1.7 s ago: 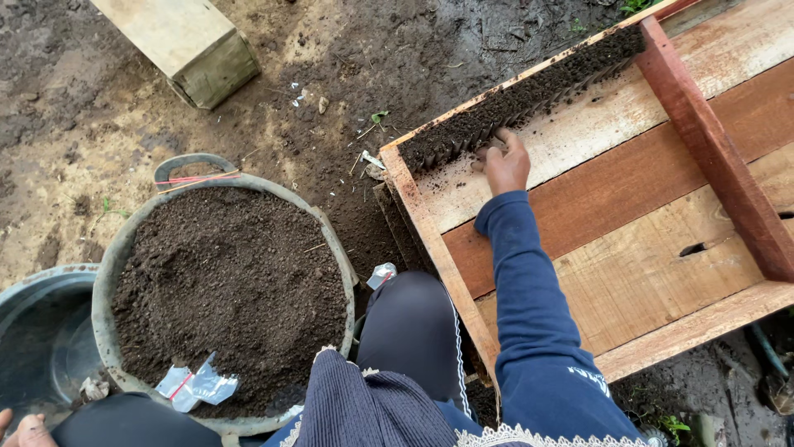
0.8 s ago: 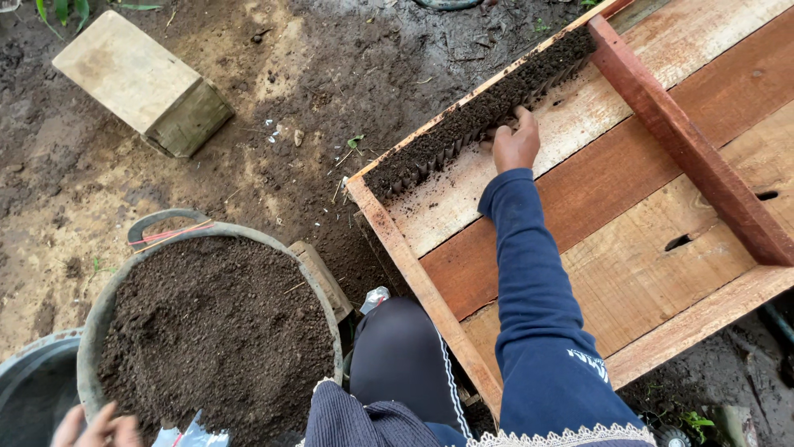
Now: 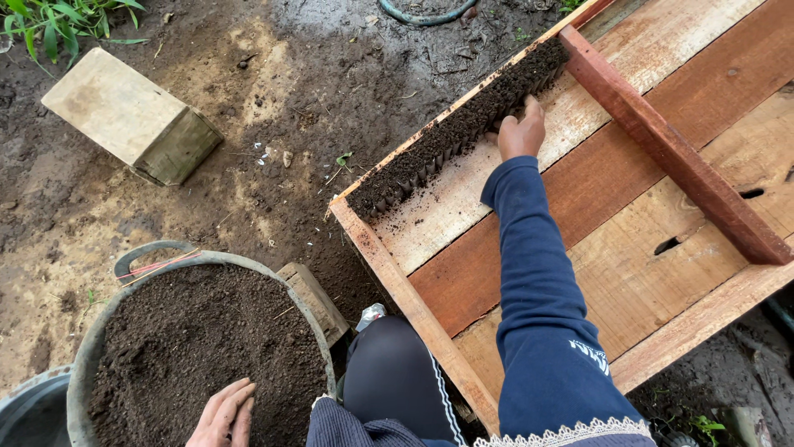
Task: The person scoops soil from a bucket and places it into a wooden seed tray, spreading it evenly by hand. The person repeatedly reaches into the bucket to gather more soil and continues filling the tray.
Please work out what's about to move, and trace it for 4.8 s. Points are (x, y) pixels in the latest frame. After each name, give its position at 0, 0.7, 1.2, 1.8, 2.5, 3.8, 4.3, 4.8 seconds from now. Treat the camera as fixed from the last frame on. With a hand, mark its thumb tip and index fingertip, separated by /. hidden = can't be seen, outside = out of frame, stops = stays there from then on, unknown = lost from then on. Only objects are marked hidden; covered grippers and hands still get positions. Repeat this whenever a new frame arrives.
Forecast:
small clear plastic seedling bag: hidden hidden outside outside outside (153, 443) (156, 426) (167, 420)
left hand: (250, 401)/(254, 384) outside/(189, 438) outside outside outside (161, 436)/outside (172, 426)/(172, 443) (178, 429)/(175, 404)
right hand: (517, 120)/(530, 96) (562, 47)/(555, 55) unknown

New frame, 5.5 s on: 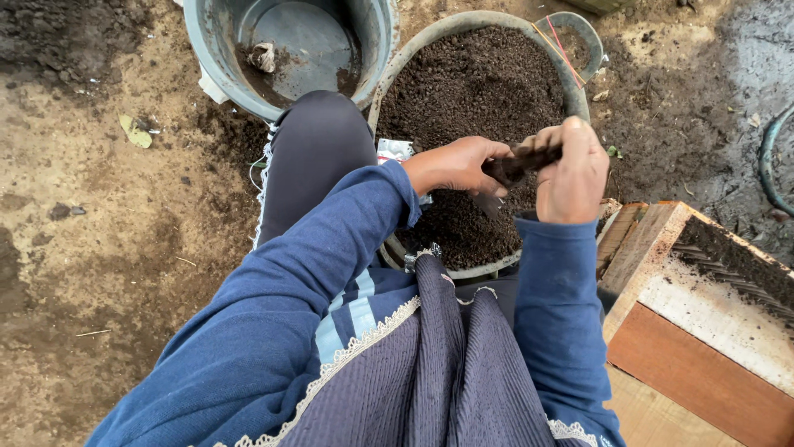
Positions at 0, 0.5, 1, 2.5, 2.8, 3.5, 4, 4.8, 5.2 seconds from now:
small clear plastic seedling bag: (500, 170) (575, 192) outside outside outside outside hidden hidden hidden
small clear plastic seedling bag: (489, 204) (528, 198) (574, 192) (669, 202) (643, 201) (542, 162) (542, 176) (477, 208) (474, 199)
left hand: (507, 197)/(514, 171) (502, 207)/(515, 179) (574, 194)/(569, 188) (668, 200)/(662, 201) (638, 193)/(637, 195) (546, 162)/(550, 132) (531, 175)/(549, 150) (474, 188)/(456, 197) (466, 180)/(453, 181)
right hand: (573, 118)/(555, 144) (552, 203)/(565, 179) outside outside outside (775, 282)/(757, 286) (578, 175)/(589, 161) (466, 213)/(479, 198) (496, 215)/(497, 169)

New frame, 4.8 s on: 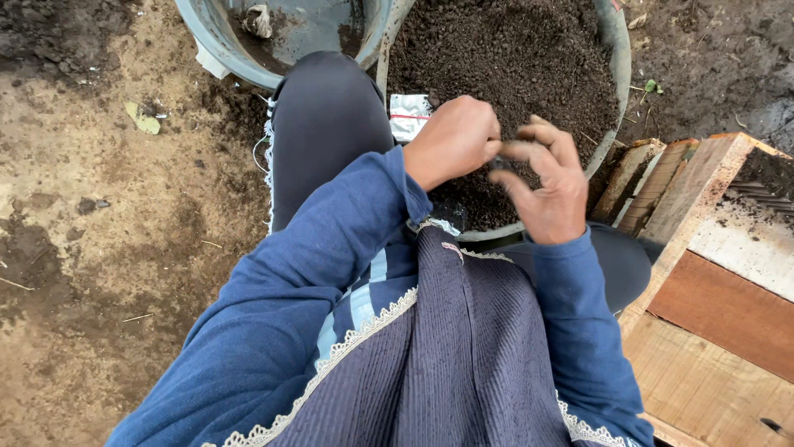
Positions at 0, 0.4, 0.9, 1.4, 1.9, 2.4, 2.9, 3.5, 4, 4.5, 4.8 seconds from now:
small clear plastic seedling bag: (499, 161) (494, 153) (507, 143) (530, 128) (514, 144) (488, 130) (507, 143) (483, 107) (480, 117) (490, 122) (502, 123)
left hand: (493, 140)/(475, 153) (484, 133)/(470, 136) (502, 142)/(503, 144) (524, 136)/(516, 126) (522, 114)/(520, 123) (479, 121)/(476, 132) (495, 130)/(492, 140) (472, 90)/(489, 97) (469, 97)/(482, 109) (474, 108)/(489, 119) (491, 104)/(499, 119)
right hand: (487, 168)/(500, 149) (519, 168)/(518, 118) (507, 147)/(508, 145) (531, 133)/(545, 123) (523, 134)/(533, 132) (570, 130)/(601, 112) (578, 76)/(577, 71) (560, 48)/(564, 35) (533, 120)/(539, 113) (647, 78)/(647, 68) (523, 107)/(541, 92)

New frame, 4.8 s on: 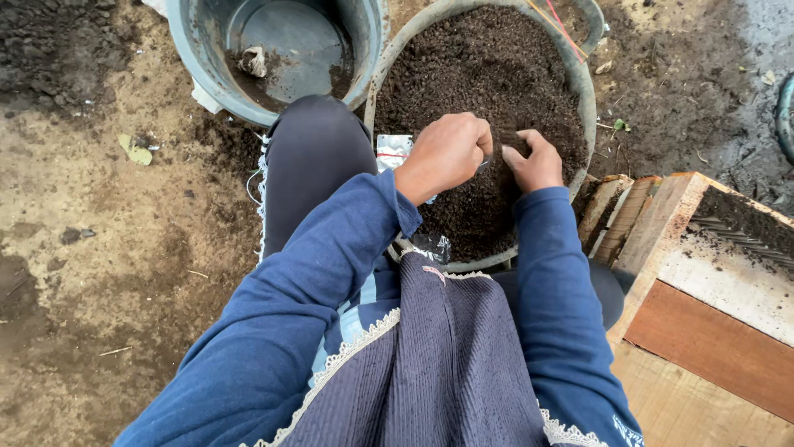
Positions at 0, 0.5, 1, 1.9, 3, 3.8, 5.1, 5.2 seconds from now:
small clear plastic seedling bag: (483, 163) (507, 153) (503, 155) (496, 174) (715, 239) hidden hidden hidden
small clear plastic seedling bag: hidden hidden hidden hidden (425, 168) (431, 168) (496, 166) (501, 174)
left hand: (472, 145)/(480, 159) (500, 148)/(493, 161) (493, 149)/(517, 139) (504, 198)/(511, 174) (631, 229)/(645, 233) (453, 225)/(446, 215) (502, 184)/(494, 167) (508, 166)/(499, 163)
right hand: (503, 144)/(519, 131) (574, 97)/(552, 109) (518, 168)/(506, 162) (581, 106)/(559, 126) (709, 238)/(724, 225) unknown

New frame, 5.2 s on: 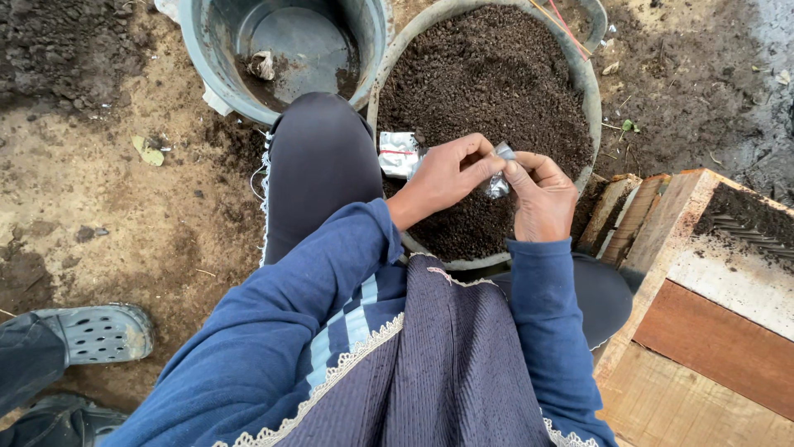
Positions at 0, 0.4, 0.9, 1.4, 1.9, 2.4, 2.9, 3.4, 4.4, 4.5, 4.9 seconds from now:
small clear plastic seedling bag: (499, 171) (507, 182) (475, 183) (496, 176) (498, 158) (483, 157) (486, 174) (495, 175) (699, 231) (699, 228) hidden
left hand: (503, 161)/(495, 159) (495, 171)/(500, 175) (468, 166)/(473, 177) (484, 173)/(480, 183) (486, 170)/(484, 180) (482, 181)/(483, 167) (504, 198)/(507, 169) (508, 200)/(510, 180) (605, 206)/(614, 198) (555, 157)/(558, 153) (435, 164)/(428, 164)
right hand: (505, 159)/(514, 154) (493, 181)/(505, 186) (482, 218)/(518, 167) (562, 120)/(549, 120) (520, 138)/(509, 133) (502, 167)/(513, 135) (583, 106)/(559, 125) (512, 161)/(517, 130) (700, 231)/(704, 236) (697, 238)/(709, 234) (701, 190)/(713, 182)

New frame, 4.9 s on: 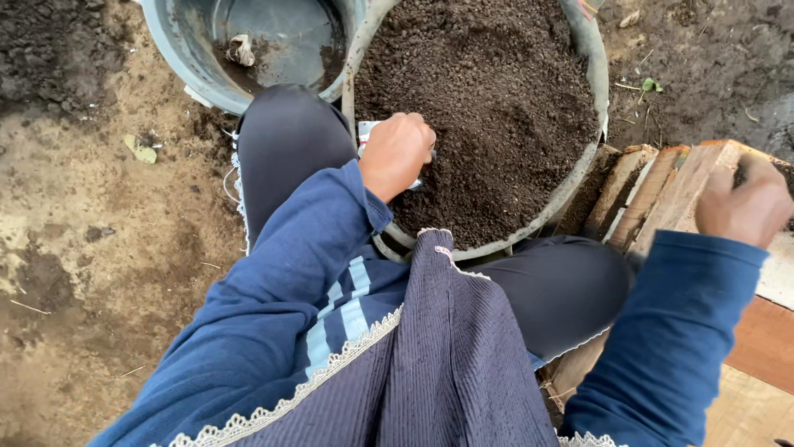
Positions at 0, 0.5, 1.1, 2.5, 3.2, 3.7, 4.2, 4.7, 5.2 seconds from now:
small clear plastic seedling bag: (422, 164) (441, 146) (455, 154) (479, 137) (480, 133) (475, 140) (487, 152) (488, 152) (535, 150)
small clear plastic seedling bag: hidden hidden hidden hidden hidden (470, 178) (480, 193) (483, 192) (458, 170)
left hand: (424, 152)/(415, 153) (449, 110)/(441, 118) (462, 125)/(456, 134) (473, 135)/(463, 142) (475, 150)/(488, 120) (487, 167)/(479, 152) (498, 178)/(507, 140) (499, 176)/(501, 153) (457, 167)/(460, 156)
right hand: (723, 168)/(739, 158) (444, 145)/(471, 110) (466, 129)/(477, 120) (550, 67)/(520, 80) (504, 149)/(491, 135) (476, 156)/(487, 121) (559, 69)/(539, 106) (506, 111)/(496, 132) (528, 169)/(534, 139)

